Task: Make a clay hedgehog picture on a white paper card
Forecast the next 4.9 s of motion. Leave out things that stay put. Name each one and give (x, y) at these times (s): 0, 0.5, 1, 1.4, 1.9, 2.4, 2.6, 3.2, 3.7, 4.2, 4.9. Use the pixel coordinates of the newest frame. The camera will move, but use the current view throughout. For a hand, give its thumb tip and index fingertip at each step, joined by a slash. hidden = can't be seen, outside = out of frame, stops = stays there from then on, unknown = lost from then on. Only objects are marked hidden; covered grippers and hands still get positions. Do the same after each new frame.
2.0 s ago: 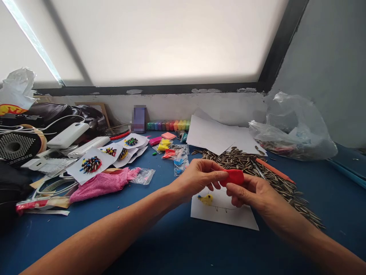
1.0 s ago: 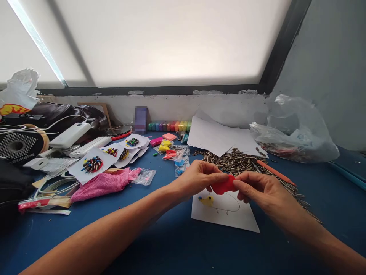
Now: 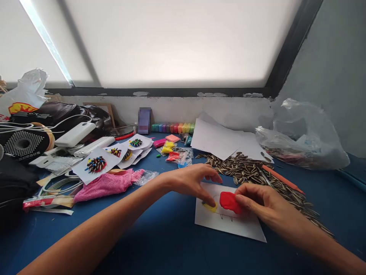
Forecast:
left hand: (218, 208)/(223, 186) (209, 219)/(222, 197) (210, 219)/(223, 197) (213, 224)/(226, 196) (217, 224)/(229, 198) (216, 223)/(229, 198) (216, 222)/(229, 201) (215, 223)/(227, 202) (218, 224)/(232, 198) (218, 225)/(230, 202) (219, 226)/(231, 201)
right hand: (231, 194)/(234, 209) (230, 198)/(232, 210) (233, 196)/(226, 199) (239, 213)/(223, 202) (230, 219)/(220, 202) (232, 229)/(220, 208) (232, 229)/(221, 206) (229, 231)/(218, 211) (239, 228)/(228, 213) (238, 230)/(224, 218) (231, 235)/(220, 218)

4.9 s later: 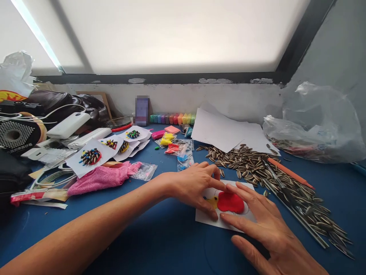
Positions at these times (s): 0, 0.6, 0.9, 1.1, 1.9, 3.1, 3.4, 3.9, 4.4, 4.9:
left hand: (222, 223)/(235, 197) (221, 222)/(237, 195) (221, 221)/(236, 196) (220, 222)/(235, 197) (221, 221)/(235, 194) (219, 218)/(233, 194) (219, 218)/(231, 190) (219, 217)/(228, 192) (217, 216)/(224, 194) (218, 216)/(228, 192)
right hand: (234, 233)/(222, 214) (261, 215)/(236, 204) (265, 215)/(237, 209) (271, 218)/(239, 209) (271, 216)/(237, 201) (239, 220)/(224, 195) (236, 214)/(222, 194) (232, 209)/(218, 195) (224, 202)/(215, 196) (229, 199)/(214, 196)

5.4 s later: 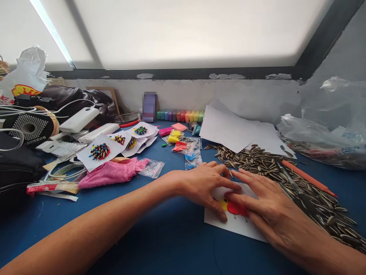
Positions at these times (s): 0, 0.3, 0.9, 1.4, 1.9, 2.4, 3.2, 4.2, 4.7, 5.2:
right hand: (246, 204)/(225, 197) (258, 208)/(229, 202) (260, 212)/(230, 205) (257, 221)/(229, 211) (257, 229)/(230, 212) (260, 230)/(233, 210) (267, 223)/(241, 212) (267, 226)/(234, 206) (263, 229)/(231, 209) (259, 228)/(229, 206)

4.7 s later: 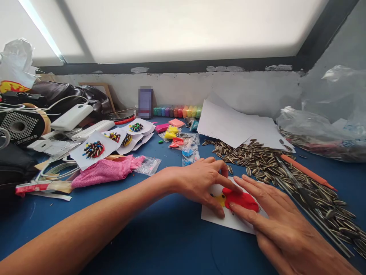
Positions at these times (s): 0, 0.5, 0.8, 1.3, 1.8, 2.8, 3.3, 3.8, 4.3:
left hand: (226, 216)/(241, 195) (227, 217)/(241, 195) (227, 217)/(243, 196) (228, 218)/(244, 194) (237, 217)/(248, 199) (236, 212)/(247, 194) (231, 228)/(244, 197) (230, 229)/(249, 199) (233, 229)/(248, 199)
right hand: (262, 224)/(229, 205) (258, 223)/(227, 202) (259, 223)/(229, 203) (265, 223)/(232, 205) (265, 218)/(237, 200) (270, 218)/(236, 208) (245, 208)/(247, 188) (236, 203)/(243, 181) (244, 206)/(249, 175)

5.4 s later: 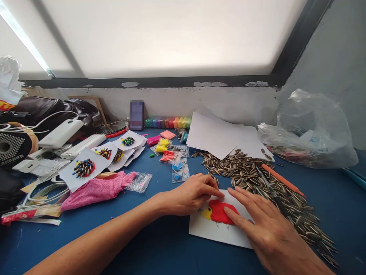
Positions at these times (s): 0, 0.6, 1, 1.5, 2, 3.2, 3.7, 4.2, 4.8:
left hand: (208, 195)/(226, 202) (204, 194)/(227, 197) (201, 194)/(227, 196) (218, 196)/(225, 195) (221, 205)/(226, 197) (222, 240)/(233, 209) (221, 239)/(232, 207) (222, 240)/(232, 206) (197, 159)/(202, 156)
right hand: (251, 219)/(224, 209) (247, 219)/(222, 205) (246, 218)/(219, 201) (255, 221)/(232, 204) (254, 227)/(227, 206) (263, 220)/(234, 203) (263, 229)/(233, 208) (260, 233)/(230, 204) (263, 225)/(232, 207)

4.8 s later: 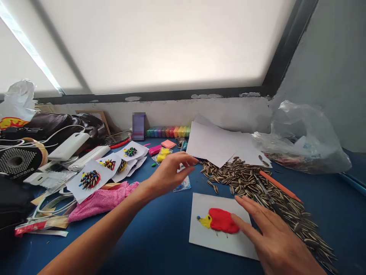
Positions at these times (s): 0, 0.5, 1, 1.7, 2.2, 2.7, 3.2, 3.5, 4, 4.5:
small clear bag of red clay: hidden hidden (177, 161) (234, 177) (230, 185) (236, 181) (237, 179) (248, 187) (250, 190) (246, 189)
left hand: (195, 168)/(200, 165) (181, 177)/(181, 165) (171, 164)/(175, 162) (237, 177)/(236, 174) (239, 183)/(237, 180) (236, 180)/(237, 175) (232, 175)/(232, 166) (254, 198)/(247, 197) (260, 192)/(250, 200) (240, 179)/(236, 175)
right hand: (261, 232)/(230, 215) (258, 222)/(233, 209) (262, 222)/(234, 208) (248, 176)/(240, 191) (240, 188)/(243, 200) (246, 188)/(240, 187) (246, 189)/(238, 185) (242, 194)/(239, 186) (242, 194)/(239, 191) (249, 187)/(243, 190)

